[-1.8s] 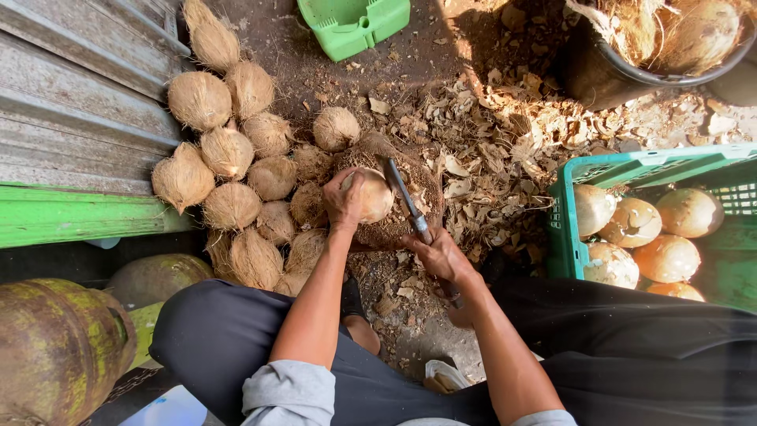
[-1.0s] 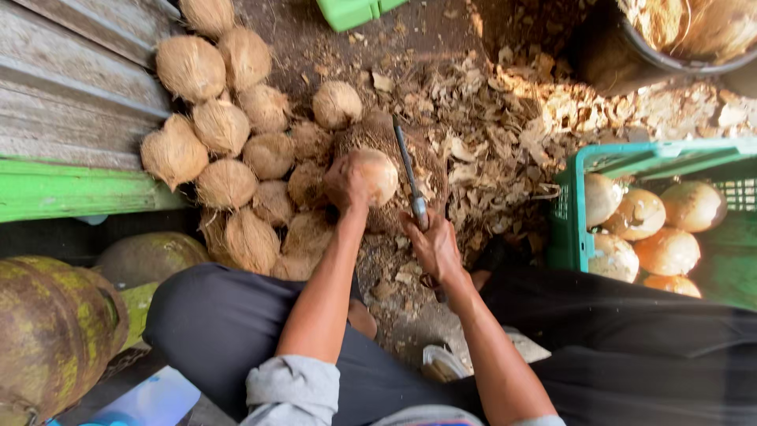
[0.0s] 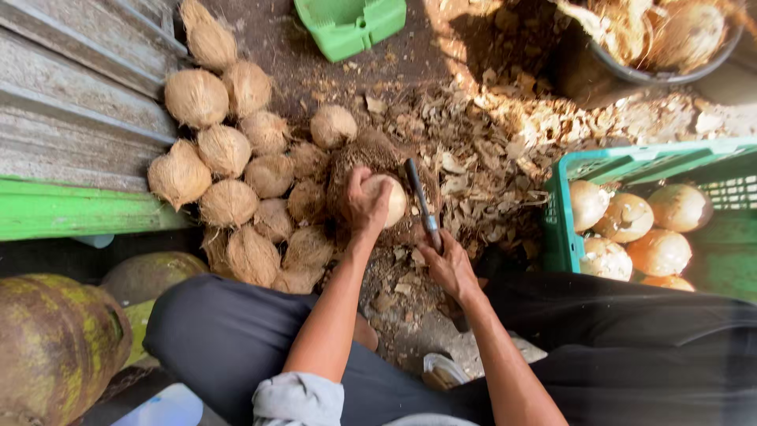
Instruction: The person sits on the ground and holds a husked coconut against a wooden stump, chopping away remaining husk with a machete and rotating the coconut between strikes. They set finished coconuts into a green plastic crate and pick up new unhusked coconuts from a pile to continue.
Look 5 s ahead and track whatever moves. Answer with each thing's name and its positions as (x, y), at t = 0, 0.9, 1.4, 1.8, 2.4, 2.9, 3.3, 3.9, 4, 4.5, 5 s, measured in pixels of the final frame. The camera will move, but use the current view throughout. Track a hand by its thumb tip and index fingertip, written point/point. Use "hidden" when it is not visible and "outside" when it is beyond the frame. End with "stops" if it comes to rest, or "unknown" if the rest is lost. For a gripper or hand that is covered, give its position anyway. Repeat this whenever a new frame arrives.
machete: (428, 218) (429, 211) (434, 216) (425, 214) (439, 210) (440, 204) (423, 223) (428, 222) (424, 224) (422, 222) (423, 218)
left hand: (387, 179)/(371, 172) (375, 169)/(376, 179) (379, 168)/(377, 174) (380, 170)/(381, 180) (380, 173)/(380, 183) (375, 175)/(375, 182) (377, 176)/(375, 180) (383, 171)/(381, 183) (380, 171)/(380, 178) stops
right hand: (422, 245)/(431, 243) (421, 232)/(426, 250) (419, 232)/(425, 246) (412, 234)/(424, 250) (422, 233)/(420, 240) (424, 225)/(433, 241) (412, 245)/(423, 262) (417, 240)/(429, 259) (414, 242)/(424, 260) (412, 237)/(424, 255) (411, 236)/(423, 260)

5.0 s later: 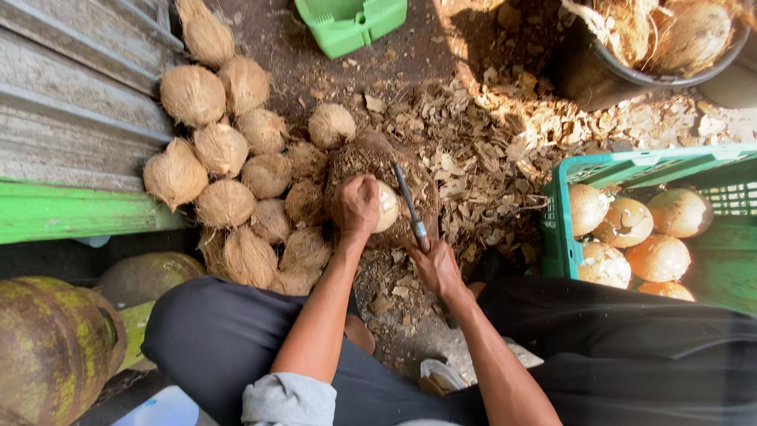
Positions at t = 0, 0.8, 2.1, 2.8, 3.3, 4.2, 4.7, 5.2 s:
machete: (418, 224) (421, 228) (427, 237) (439, 228) (432, 220) (430, 220) (429, 220) (440, 215)
left hand: (372, 177)/(372, 182) (375, 182)/(372, 186) (387, 181)/(366, 182) (384, 198)/(364, 177) (387, 191)/(368, 174) (371, 173)/(374, 188) stops
right hand: (406, 242)/(417, 266) (408, 252)/(425, 264) (410, 262)/(425, 271) (419, 254)/(435, 265) (417, 237)/(420, 243) (417, 238)/(419, 249) (415, 235)/(424, 254) (421, 233)/(430, 255)

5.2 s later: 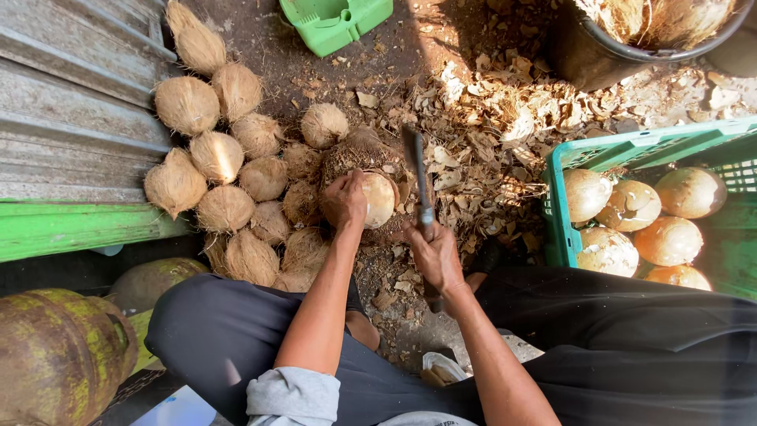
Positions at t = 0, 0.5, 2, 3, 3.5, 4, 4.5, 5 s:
machete: (426, 209) (414, 221) (414, 224) (394, 220) (382, 235) (446, 200) (420, 212) (413, 213)
smooth pale peeled coconut: (369, 200) (364, 206) (663, 268) hidden hidden hidden hidden hidden
partly husked pale coconut: hidden hidden outside outside outside outside (356, 187) (365, 191)
left hand: (356, 170)/(363, 186) (354, 175)/(353, 188) (604, 234)/(594, 202) outside outside outside (354, 184)/(330, 181) (394, 203)/(326, 173)
right hand: (407, 228)/(418, 250) (406, 241)/(415, 257) (408, 247)/(408, 250) (381, 242)/(394, 249) (381, 258)/(392, 263) (424, 217)/(432, 230) (405, 235)/(416, 241) (400, 235)/(412, 238)

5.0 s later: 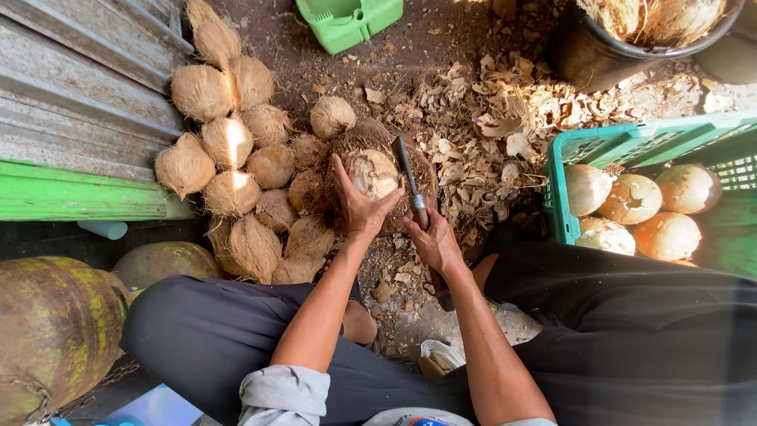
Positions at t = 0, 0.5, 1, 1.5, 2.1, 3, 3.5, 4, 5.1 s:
machete: (418, 199) (418, 199) (422, 198) (412, 206) (414, 202) (422, 183) (434, 180) (413, 196) (414, 195)
left hand: (399, 186)/(334, 157) (385, 176)/(350, 151) (367, 169)/(363, 153) (368, 162)/(358, 156) (377, 161)/(355, 157) (375, 158)/(362, 147) (376, 160)/(363, 148) (376, 165)/(363, 153) (376, 167)/(364, 155)
right hand: (404, 219)/(415, 224) (406, 221)/(418, 225) (409, 219)/(413, 222) (404, 222)/(408, 229) (401, 220)/(407, 230) (407, 199)/(419, 218) (409, 198)/(412, 218) (402, 208)/(405, 222) (398, 220)/(415, 236)

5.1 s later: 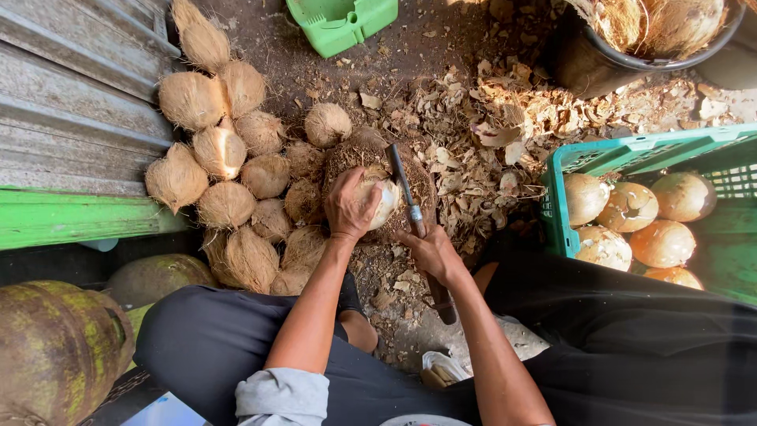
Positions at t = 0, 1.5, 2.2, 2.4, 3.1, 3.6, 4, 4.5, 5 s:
machete: (414, 211) (415, 218) (433, 202) (414, 218) (427, 208) (430, 212) (422, 218) (425, 211) (431, 207)
right hand: (399, 237)/(415, 252) (397, 236)/(409, 251) (409, 225)/(415, 240) (402, 233)/(409, 250) (405, 231)/(409, 244) (405, 235)/(405, 244) (409, 237)/(417, 243) (408, 229)/(411, 238) (407, 229)/(412, 239)

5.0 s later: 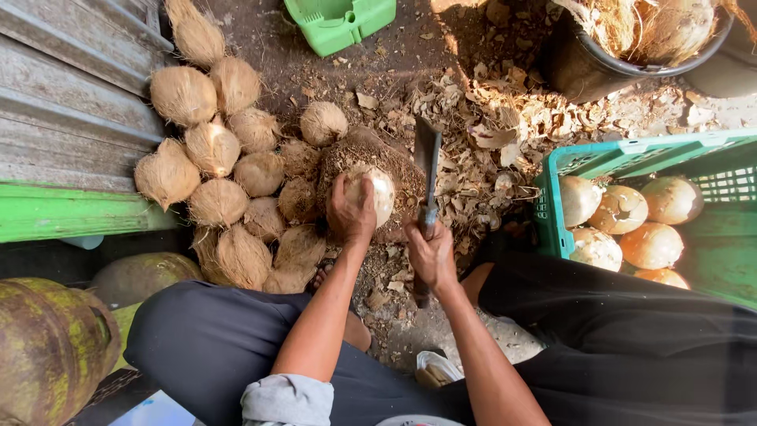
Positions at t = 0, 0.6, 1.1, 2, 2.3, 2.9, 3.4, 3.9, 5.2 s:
machete: (428, 207) (419, 218) (425, 210) (416, 215) (409, 217) (425, 201) (399, 216) (420, 213) (417, 207)
left hand: (367, 180)/(347, 174) (371, 179)/(347, 172) (387, 198)/(337, 170) (355, 167)/(350, 168) (351, 170)/(355, 171) (351, 173)/(352, 172) (350, 175)/(351, 174) (350, 168)/(355, 170) (346, 169)/(345, 170)

